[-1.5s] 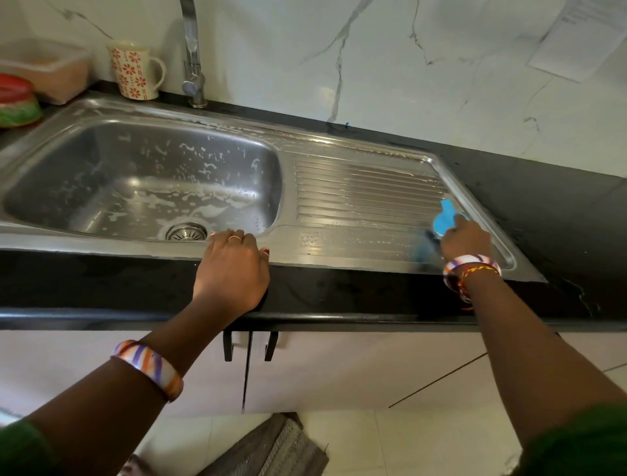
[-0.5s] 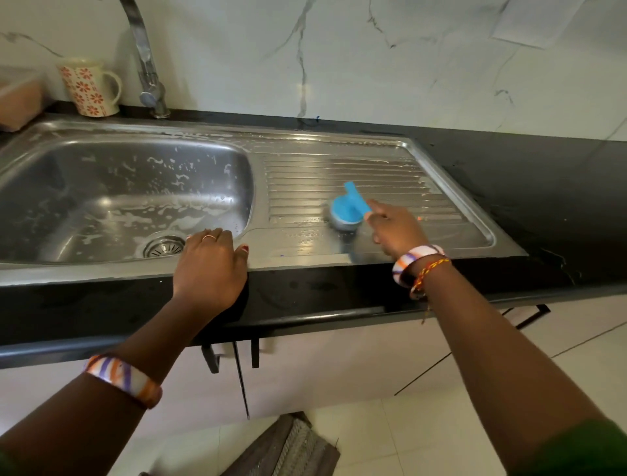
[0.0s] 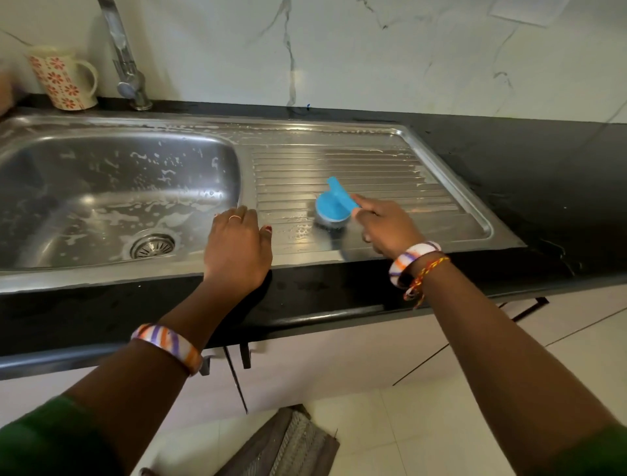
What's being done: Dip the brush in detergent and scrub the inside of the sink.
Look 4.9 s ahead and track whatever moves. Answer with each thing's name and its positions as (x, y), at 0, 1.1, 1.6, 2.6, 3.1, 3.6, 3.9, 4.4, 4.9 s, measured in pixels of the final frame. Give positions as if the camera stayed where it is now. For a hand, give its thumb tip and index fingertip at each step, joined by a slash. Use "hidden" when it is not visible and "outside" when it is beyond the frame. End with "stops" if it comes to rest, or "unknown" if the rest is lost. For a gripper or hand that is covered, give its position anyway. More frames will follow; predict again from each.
blue scrub brush: (335, 204) (353, 195) (443, 198) (264, 194) (319, 190) (398, 181) (296, 204) (314, 179) (329, 134)
left hand: (263, 224)/(251, 217) (254, 224)/(241, 217) (242, 226)/(233, 232) (238, 230)/(231, 235) (232, 233)/(231, 234) (239, 230)/(231, 231) (233, 227)/(222, 225) (255, 233)/(223, 222) (254, 232)/(218, 233)
right hand: (359, 210)/(347, 196) (342, 207)/(344, 189) (459, 205)/(459, 201) (281, 197)/(271, 186) (324, 197)/(316, 187) (407, 181)/(399, 186) (321, 202)/(321, 213) (330, 176)/(328, 182) (335, 132)/(333, 139)

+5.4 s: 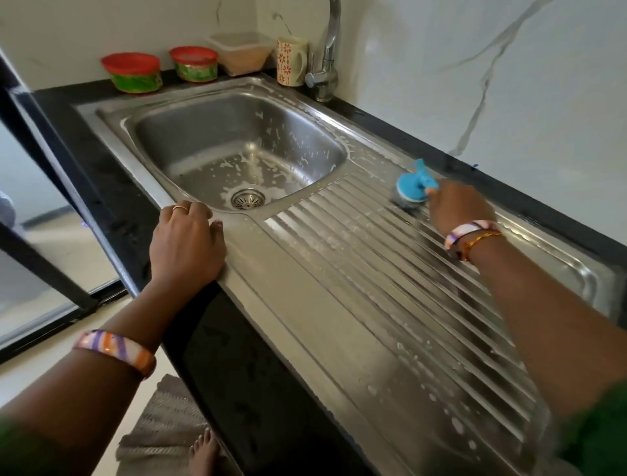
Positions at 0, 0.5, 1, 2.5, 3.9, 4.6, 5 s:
blue scrub brush: (416, 184) (337, 193) (272, 219) (385, 156) (326, 264) (438, 215) (326, 296)
right hand: (433, 183)/(441, 190) (369, 190)/(376, 190) (292, 216)/(299, 214) (388, 161)/(396, 167) (361, 260)/(363, 249) (460, 220)/(466, 223) (344, 313)/(347, 291)

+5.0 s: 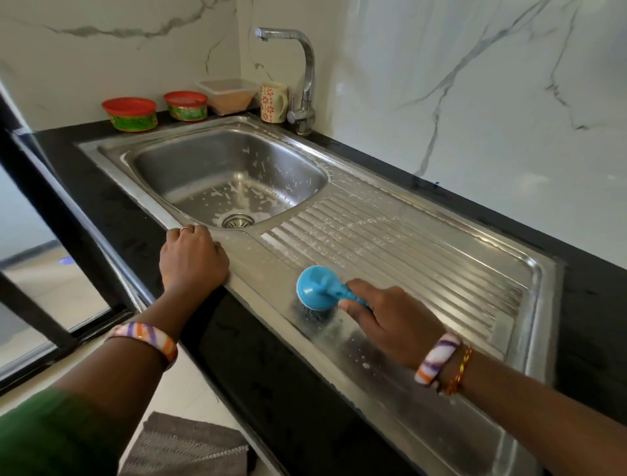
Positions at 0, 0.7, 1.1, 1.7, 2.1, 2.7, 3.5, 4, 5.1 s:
blue scrub brush: (321, 289) (381, 254) (348, 284) (330, 306) (487, 261) (509, 280) (394, 327) (431, 367) (474, 374)
left hand: (213, 242)/(203, 237) (286, 291)/(255, 266) (282, 291)/(248, 268) (278, 292)/(240, 268) (281, 292)/(244, 267) (303, 297)/(267, 261) (419, 392)/(384, 323) (388, 370)/(333, 322) (374, 353)/(313, 318)
right hand: (338, 299)/(338, 285) (418, 252)/(421, 251) (373, 285)/(373, 289) (363, 302)/(370, 308) (490, 268)/(498, 282) (503, 286)/(509, 297) (424, 332)/(435, 350) (453, 370)/(474, 410) (498, 380)/(525, 407)

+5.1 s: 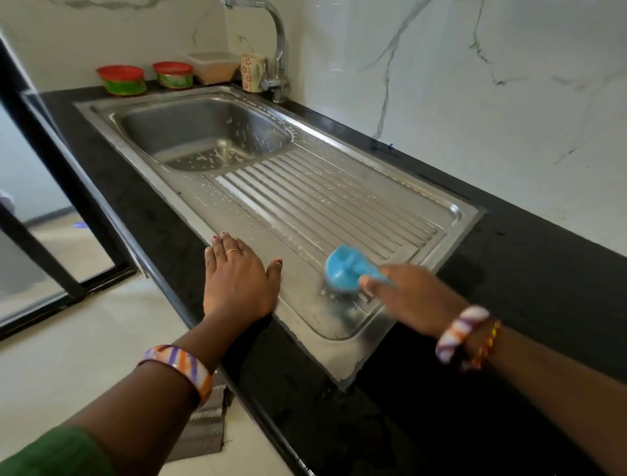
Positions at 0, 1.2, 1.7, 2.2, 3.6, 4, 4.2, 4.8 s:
blue scrub brush: (348, 269) (426, 266) (451, 223) (459, 205) (368, 286) (478, 207) (434, 219) (468, 199)
right hand: (366, 274)/(383, 293) (436, 273)/(456, 294) (461, 225)/(476, 248) (457, 212)/(470, 216) (397, 271)/(420, 296) (479, 212)/(495, 229) (452, 210)/(468, 229) (466, 202)/(485, 210)

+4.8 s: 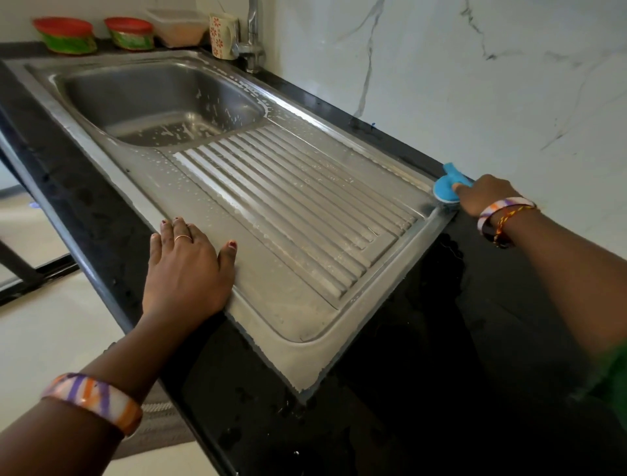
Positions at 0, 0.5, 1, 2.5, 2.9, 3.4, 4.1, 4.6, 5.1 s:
blue scrub brush: (451, 185) (443, 212) (432, 233) (405, 268) (408, 251) (422, 252) (368, 281) (459, 184) (456, 196)
left hand: (229, 241)/(187, 217) (229, 241)/(188, 217) (228, 241)/(186, 217) (274, 287)/(280, 292) (263, 279)/(278, 279) (260, 279)/(275, 281) (280, 285)/(286, 287) (407, 251)/(407, 257) (370, 251)/(372, 255)
right hand: (449, 189)/(468, 198) (450, 213)/(463, 235) (424, 241)/(441, 275) (414, 271)/(429, 290) (412, 250)/(428, 269) (417, 260)/(431, 281) (383, 279)/(409, 309) (469, 184)/(482, 190) (462, 193)/(475, 199)

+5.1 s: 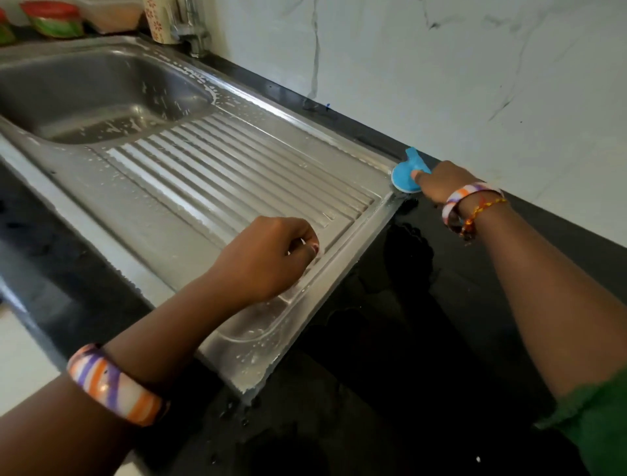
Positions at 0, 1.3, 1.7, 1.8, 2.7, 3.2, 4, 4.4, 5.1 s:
blue scrub brush: (409, 174) (162, 301) (207, 319) (209, 324) (76, 191) (33, 158) (105, 277) (147, 257) (190, 296)
right hand: (414, 170)/(429, 175) (129, 303)/(191, 286) (180, 350)/(233, 329) (178, 344)/(230, 336) (60, 217)/(104, 217) (13, 169)/(53, 160) (57, 290)/(120, 296) (117, 269)/(167, 272) (165, 302)/(210, 312)

